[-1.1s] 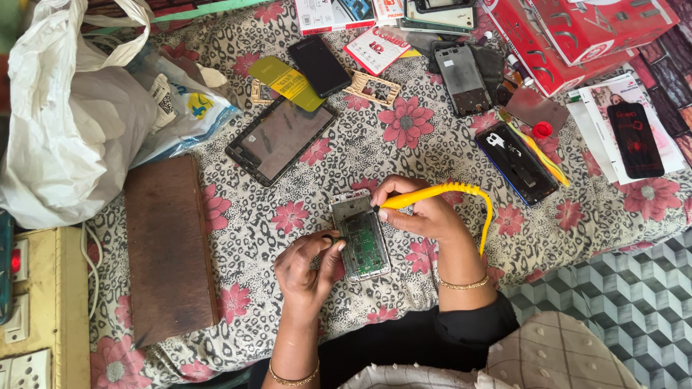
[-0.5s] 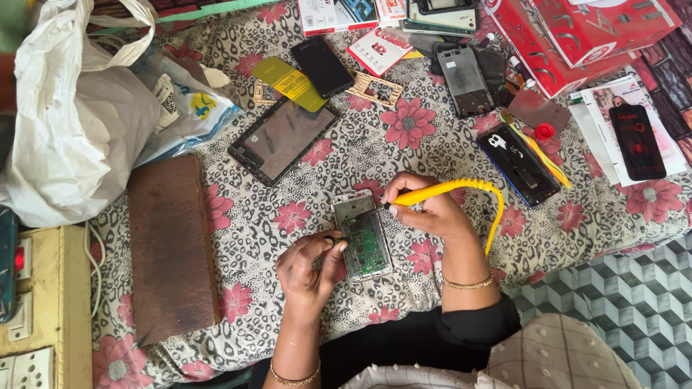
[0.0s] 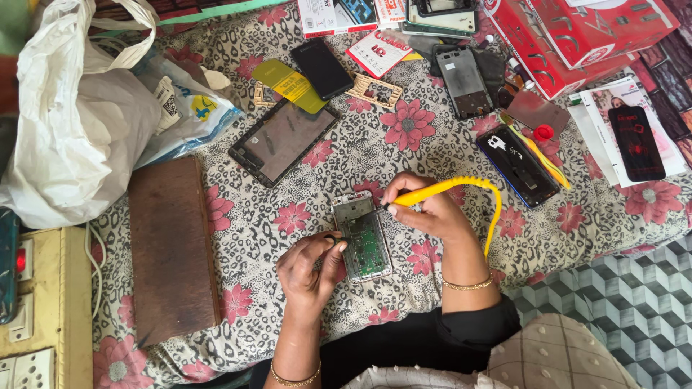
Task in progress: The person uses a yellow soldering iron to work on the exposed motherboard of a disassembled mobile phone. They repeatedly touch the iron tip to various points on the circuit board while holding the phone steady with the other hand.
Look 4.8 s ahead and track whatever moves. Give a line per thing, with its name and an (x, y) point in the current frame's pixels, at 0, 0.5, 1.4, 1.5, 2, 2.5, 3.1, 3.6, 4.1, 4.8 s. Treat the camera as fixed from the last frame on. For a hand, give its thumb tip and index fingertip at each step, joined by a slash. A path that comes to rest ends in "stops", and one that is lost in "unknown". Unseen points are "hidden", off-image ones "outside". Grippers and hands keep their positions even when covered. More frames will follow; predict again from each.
yellow soldering iron: (412, 198) (414, 196) (417, 196) (417, 195) (417, 193) (418, 191) (421, 194) (427, 206) (436, 203) (435, 200)
small black screwdriver: (325, 246) (327, 245) (323, 242) (322, 242) (315, 233) (311, 239) (330, 278) (287, 271) (311, 255) (311, 255)
left hand: (343, 243)/(328, 244) (343, 243)/(327, 242) (342, 240)/(324, 240) (340, 240)/(321, 239) (313, 227)/(285, 229) (309, 234)/(282, 231) (340, 266)/(326, 278) (278, 264)/(251, 267) (243, 284)/(224, 282) (34, 284)/outside
right hand: (391, 211)/(393, 202) (393, 210)/(395, 200) (398, 211)/(398, 202) (396, 210)/(398, 202) (394, 206)/(396, 198) (395, 203)/(398, 198) (396, 200)/(401, 198) (399, 212)/(407, 200) (412, 206)/(419, 197) (411, 203)/(417, 195)

